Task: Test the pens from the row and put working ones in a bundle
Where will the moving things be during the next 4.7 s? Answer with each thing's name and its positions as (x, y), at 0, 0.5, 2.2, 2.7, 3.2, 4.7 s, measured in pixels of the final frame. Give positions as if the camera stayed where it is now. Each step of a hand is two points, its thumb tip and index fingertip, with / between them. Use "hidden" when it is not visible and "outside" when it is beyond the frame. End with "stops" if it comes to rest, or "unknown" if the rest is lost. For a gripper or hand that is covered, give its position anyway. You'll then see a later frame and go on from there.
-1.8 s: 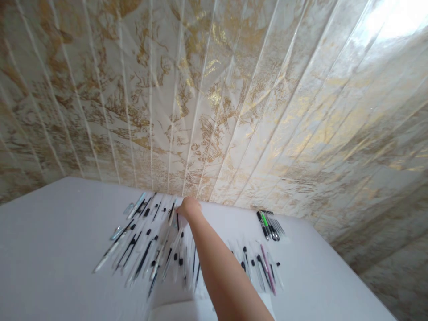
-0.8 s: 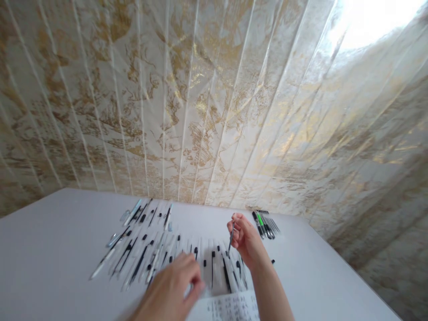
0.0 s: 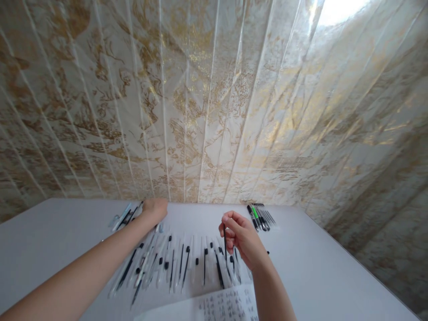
white pen barrel with light blue end: (162, 212) (166, 205) (182, 221) (210, 224) (210, 219) (203, 230)
black ink refill: (225, 241) (222, 245) (191, 265) hidden hidden hidden
left hand: (169, 211)/(165, 207) (173, 193)/(169, 194) (188, 214)/(183, 228) (150, 214)/(157, 211) (157, 217)/(156, 218) (175, 219)/(173, 220)
right hand: (222, 214)/(226, 223) (217, 218)/(220, 224) (180, 235)/(189, 230) (212, 214)/(211, 221) (214, 216)/(210, 215) (193, 226)/(194, 229)

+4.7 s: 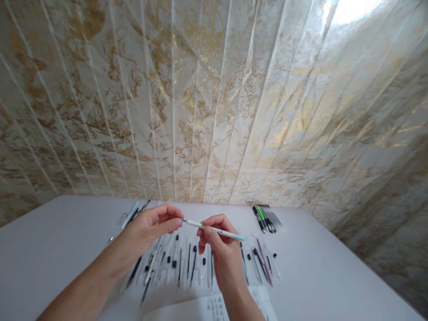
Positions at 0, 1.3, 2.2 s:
white pen barrel with light blue end: (213, 230) (191, 220) (194, 222)
left hand: (185, 219)/(183, 220) (169, 213)/(162, 212) (177, 220)/(172, 218)
right hand: (204, 226)/(204, 229) (216, 217)/(215, 244) (213, 220)/(216, 231)

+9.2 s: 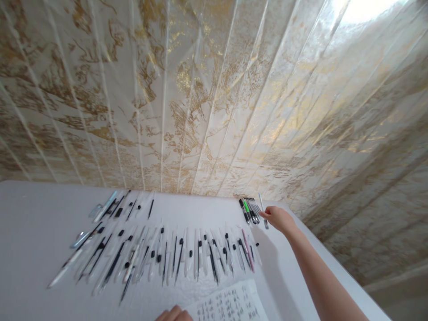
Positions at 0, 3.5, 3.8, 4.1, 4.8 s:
clear pen barrel: hidden hidden (160, 192) (165, 201) (209, 224)
black ink refill: (150, 209) hidden (157, 201) (164, 218) (210, 234)
right hand: (260, 214)/(264, 215) (224, 219)/(222, 228) (218, 220)/(217, 227) (195, 222)/(195, 226) (213, 207)/(205, 216)

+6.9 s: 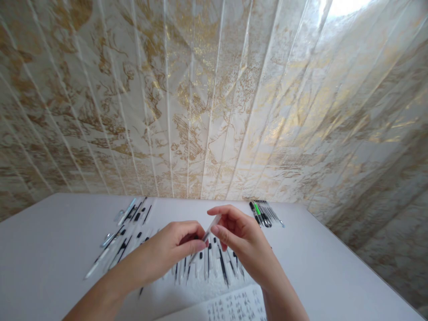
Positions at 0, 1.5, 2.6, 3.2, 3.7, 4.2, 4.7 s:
clear pen barrel: (208, 233) (197, 223) (196, 225) (194, 225) (191, 236) (189, 244) (193, 228)
black ink refill: (199, 247) (208, 234) hidden hidden (193, 247) (190, 255) (198, 235)
left hand: (208, 243)/(199, 253) (187, 202)/(184, 211) (192, 205)/(193, 208) (193, 203)/(193, 211) (189, 203)/(188, 211) (187, 200)/(185, 210) (180, 195)/(173, 206)
right hand: (210, 224)/(207, 217) (197, 227)/(198, 232) (191, 223)/(188, 233) (190, 222)/(187, 237) (189, 220)/(184, 239) (184, 224)/(176, 245) (183, 232)/(193, 235)

